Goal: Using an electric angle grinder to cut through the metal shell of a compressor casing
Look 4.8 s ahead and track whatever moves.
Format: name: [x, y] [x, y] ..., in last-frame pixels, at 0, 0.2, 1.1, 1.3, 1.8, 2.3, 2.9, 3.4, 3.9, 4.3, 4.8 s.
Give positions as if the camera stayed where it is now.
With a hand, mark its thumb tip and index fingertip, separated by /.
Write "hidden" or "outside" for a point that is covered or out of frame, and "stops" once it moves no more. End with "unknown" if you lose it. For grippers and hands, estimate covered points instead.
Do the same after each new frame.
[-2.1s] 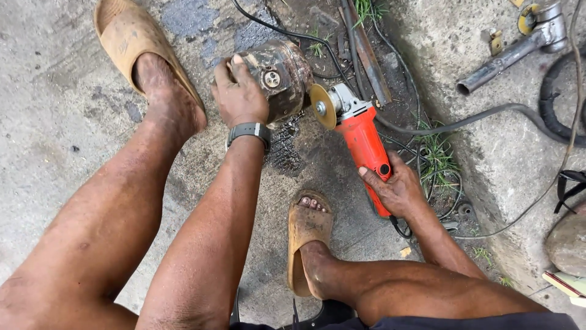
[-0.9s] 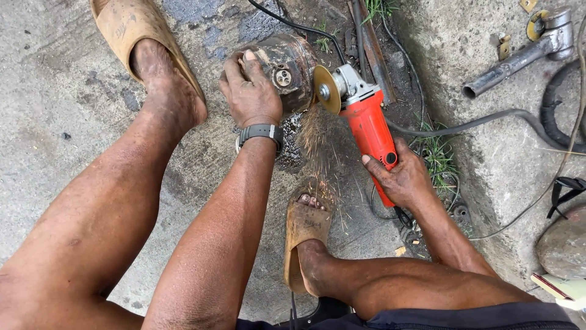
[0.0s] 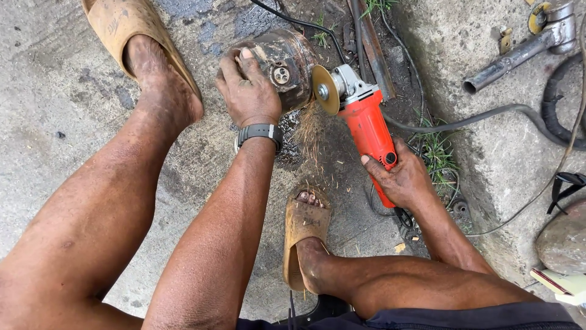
right hand: [367, 162]/[380, 152] [366, 156]/[380, 140] [369, 162]/[381, 153] [369, 162]/[383, 150] [370, 164]/[382, 153] [369, 161]/[382, 147] [369, 160]/[382, 149] [368, 157]/[382, 139] [367, 161]/[381, 147] stops

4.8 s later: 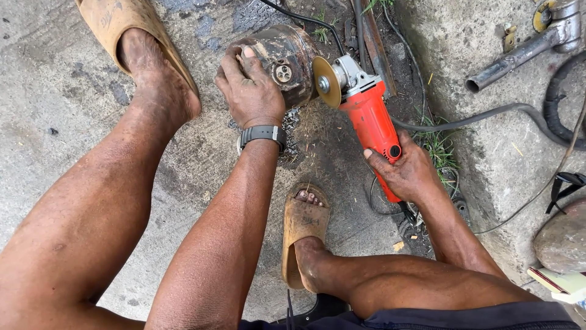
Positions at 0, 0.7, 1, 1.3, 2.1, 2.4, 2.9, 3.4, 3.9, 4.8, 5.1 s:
dark metal compressor casing: [280, 66] [282, 65] [283, 65] [282, 65] [284, 67] [282, 80] [301, 142] [304, 135] [262, 96] [269, 97] [267, 97]
red angle grinder: [368, 116] [370, 113] [371, 116] [369, 115] [368, 130] [383, 161] [396, 152] [399, 143] [372, 142] [370, 132] [370, 129]
left hand: [247, 55]/[239, 48] [249, 56]/[237, 48] [249, 56]/[239, 48] [249, 55]/[239, 48] [254, 60]/[244, 50] [269, 98]/[257, 84] [262, 110]/[251, 111] [262, 142]/[260, 140] [219, 89]/[221, 87] [233, 97]/[222, 96] [233, 97]/[222, 95]
right hand: [370, 158]/[383, 144] [370, 157]/[384, 138] [370, 157]/[384, 144] [371, 157]/[385, 141] [371, 167]/[383, 157] [392, 191]/[401, 186] [397, 186]/[404, 179] [392, 179]/[399, 177] [373, 178]/[385, 169] [378, 167]/[390, 148] [379, 167]/[392, 146]

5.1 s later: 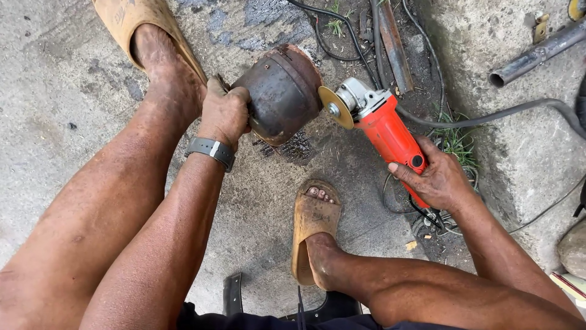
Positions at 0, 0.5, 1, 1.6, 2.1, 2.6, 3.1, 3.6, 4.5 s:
dark metal compressor casing: [279, 94] [280, 95] [282, 97] [287, 100] [284, 102] [293, 100] [284, 99] [284, 101] [283, 105]
red angle grinder: [385, 129] [389, 119] [390, 113] [388, 102] [391, 134] [387, 160] [379, 152] [379, 152] [383, 136]
left hand: [244, 94]/[234, 91] [241, 95]/[223, 81] [241, 95]/[235, 89] [246, 99]/[222, 83] [245, 93]/[235, 77] [254, 97]/[242, 77] [250, 99]/[233, 74] [247, 104]/[223, 74] [252, 116]/[225, 80]
right hand: [393, 169]/[408, 147] [399, 164]/[411, 136] [401, 159]/[412, 140] [400, 150]/[413, 132] [400, 179]/[411, 157] [384, 198]/[400, 176] [382, 190]/[395, 166] [384, 190]/[401, 162] [391, 180]/[405, 149]

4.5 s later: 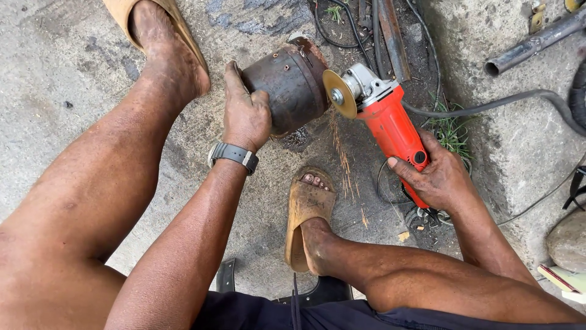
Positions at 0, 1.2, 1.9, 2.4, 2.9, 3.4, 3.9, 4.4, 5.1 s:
red angle grinder: [387, 122] [387, 109] [390, 130] [386, 130] [384, 112] [384, 120] [385, 127] [385, 125] [386, 122]
right hand: [394, 166]/[409, 136] [395, 156]/[412, 124] [398, 173]/[413, 142] [394, 170]/[408, 143] [392, 157]/[405, 129] [391, 161]/[404, 135] [391, 166]/[403, 141] [392, 164]/[404, 138] [393, 162]/[405, 134]

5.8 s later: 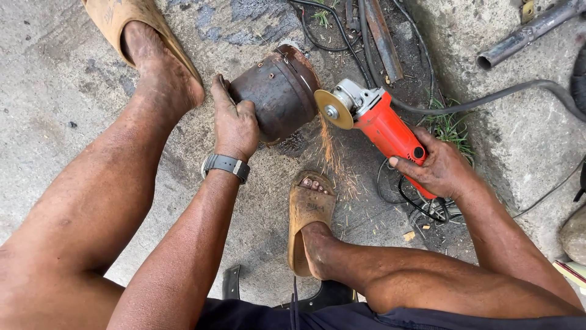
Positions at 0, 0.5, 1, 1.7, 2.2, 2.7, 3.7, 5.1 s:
dark metal compressor casing: [277, 93] [275, 94] [276, 93] [277, 94] [295, 97] [296, 106] [302, 98] [285, 85]
red angle grinder: [382, 124] [379, 116] [379, 112] [379, 117] [392, 163] [385, 165] [387, 154] [379, 137]
left hand: [245, 107]/[218, 75] [244, 105]/[216, 74] [244, 106]/[217, 74] [245, 105]/[219, 73] [264, 99]/[246, 54] [264, 90]/[248, 52] [270, 94]/[254, 55] [249, 87]/[238, 49]
right hand: [393, 165]/[403, 137] [390, 159]/[400, 129] [389, 157]/[400, 128] [387, 161]/[398, 134] [393, 201]/[403, 178] [407, 209]/[419, 181] [388, 191]/[396, 159] [376, 184]/[393, 154]

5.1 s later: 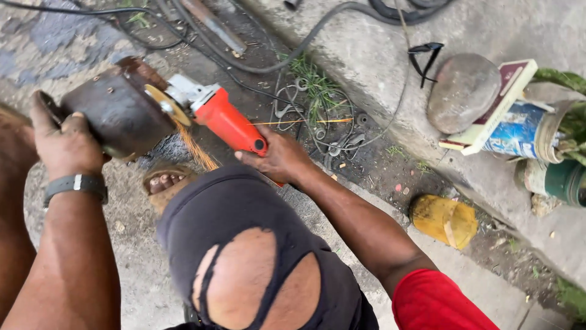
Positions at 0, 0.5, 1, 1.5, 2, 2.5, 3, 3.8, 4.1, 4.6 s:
dark metal compressor casing: [117, 107] [128, 110] [139, 110] [143, 109] [149, 106] [143, 108] stops
red angle grinder: [223, 116] [228, 120] [244, 132] [240, 126] [238, 121] [235, 119] [232, 116] [233, 121] stops
left hand: [73, 124]/[36, 92] [88, 121]/[46, 97] [98, 119]/[58, 87] [98, 115]/[63, 84] [100, 107]/[80, 88] [93, 109]/[63, 83] [94, 111]/[61, 81] [101, 112]/[94, 101] [99, 109]/[78, 86] [95, 110]/[58, 77]
right hand: [239, 158]/[249, 126] [242, 164]/[253, 132] [258, 167]/[259, 135] [256, 163]/[257, 133] [253, 156]/[255, 137] [249, 153]/[253, 134] [248, 152]/[250, 130] [248, 157]/[250, 133] stops

